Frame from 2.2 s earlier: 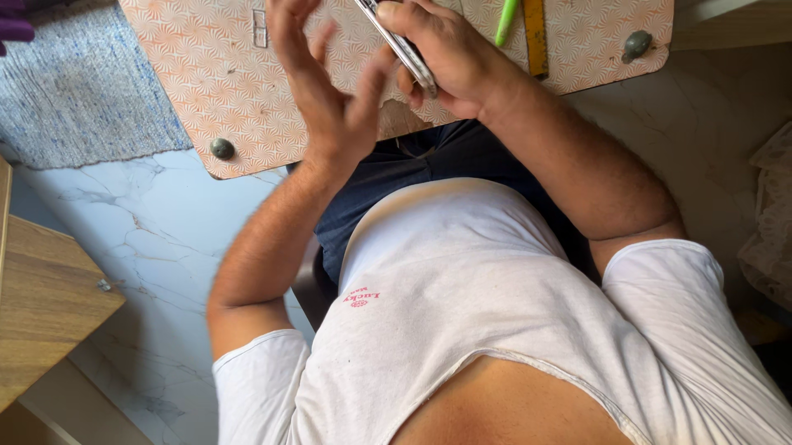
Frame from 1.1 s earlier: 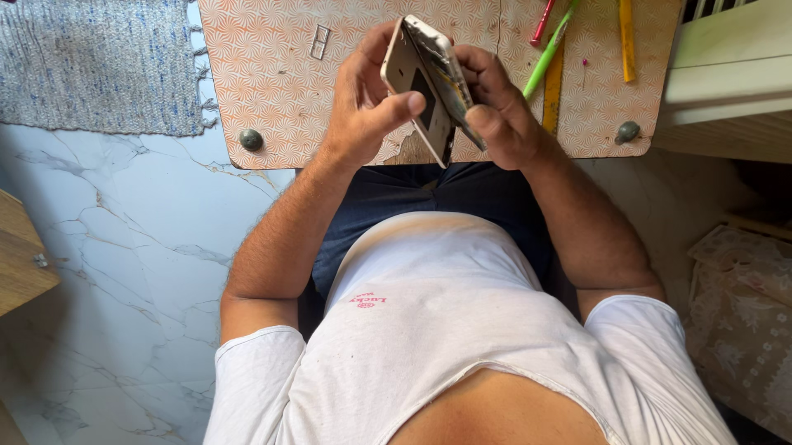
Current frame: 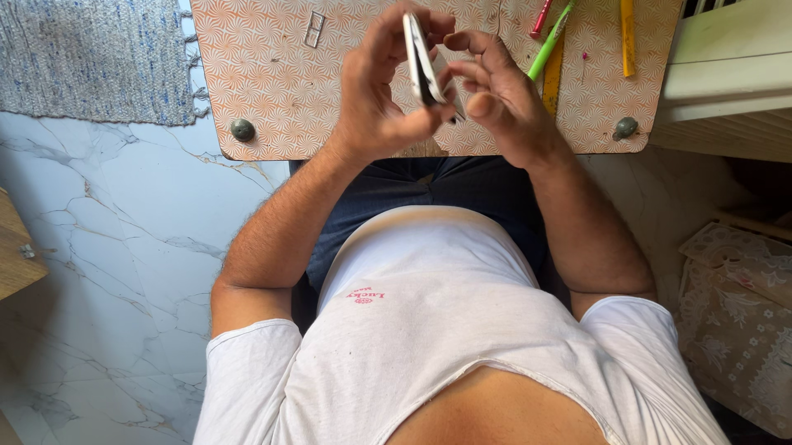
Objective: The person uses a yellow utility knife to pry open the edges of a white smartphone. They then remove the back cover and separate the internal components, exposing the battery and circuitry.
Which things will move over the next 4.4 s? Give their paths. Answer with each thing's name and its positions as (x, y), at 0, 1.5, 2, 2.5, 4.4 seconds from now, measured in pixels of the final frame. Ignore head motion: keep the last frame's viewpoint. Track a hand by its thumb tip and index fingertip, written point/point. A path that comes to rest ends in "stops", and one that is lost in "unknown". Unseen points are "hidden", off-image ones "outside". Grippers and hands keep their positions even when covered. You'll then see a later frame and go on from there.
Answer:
smartphone body with yellow-edged battery: (429, 64) (460, 60) (450, 76) (415, 49) (457, 28)
white phone back cover: (415, 64) (446, 66) (439, 80) (400, 47) (445, 32)
left hand: (448, 103)/(426, 11) (441, 116)/(448, 37) (462, 100)/(443, 17) (422, 73)/(412, 7) unknown
right hand: (485, 111)/(459, 38) (448, 133)/(475, 15) (480, 122)/(457, 26) (442, 118)/(441, 55) (470, 84)/(465, 26)

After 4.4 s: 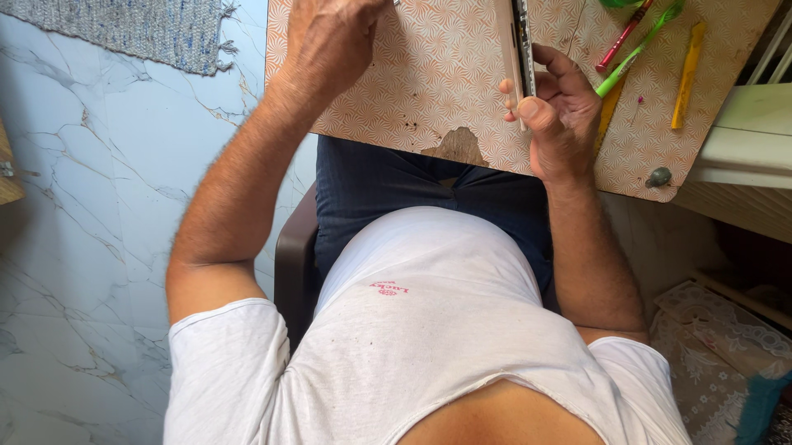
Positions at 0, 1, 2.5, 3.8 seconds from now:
smartphone body with yellow-edged battery: (526, 49) (510, 51) (527, 66) (529, 56)
white phone back cover: (511, 49) (512, 47) (447, 47) (310, 24)
right hand: (525, 106)/(530, 48) (507, 112)/(514, 57) (520, 97)/(533, 66) (382, 11)/(378, 4)

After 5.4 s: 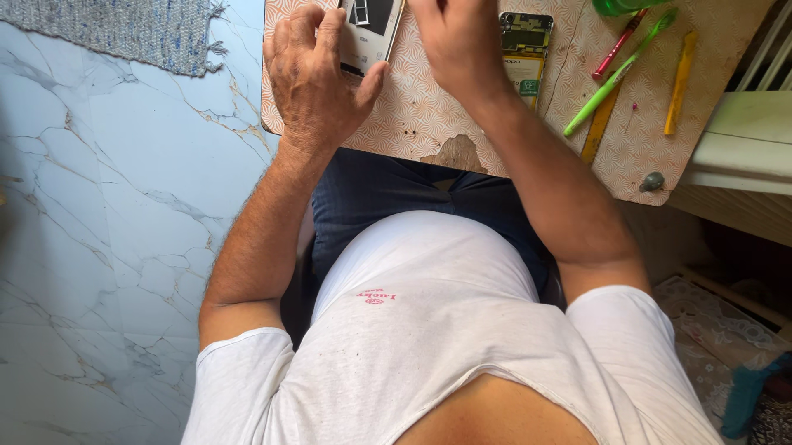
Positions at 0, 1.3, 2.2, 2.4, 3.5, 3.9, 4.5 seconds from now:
smartphone body with yellow-edged battery: (522, 68) (503, 92) (489, 100) (493, 103) (491, 101) (487, 79) (479, 76)
white phone back cover: (368, 25) hidden (367, 54) stops
left hand: (378, 67)/(338, 8) (405, 79)/(384, 9) (450, 93)/(453, 51) (466, 86)/(475, 80) (465, 91)/(464, 91) (464, 70)/(467, 61) (469, 43)/(449, 50)
right hand: outside/(422, 16) (508, 112)/(510, 104) (494, 129)/(497, 114) (511, 123)/(505, 106) (509, 121)/(510, 106) (600, 75)/(605, 76) unknown

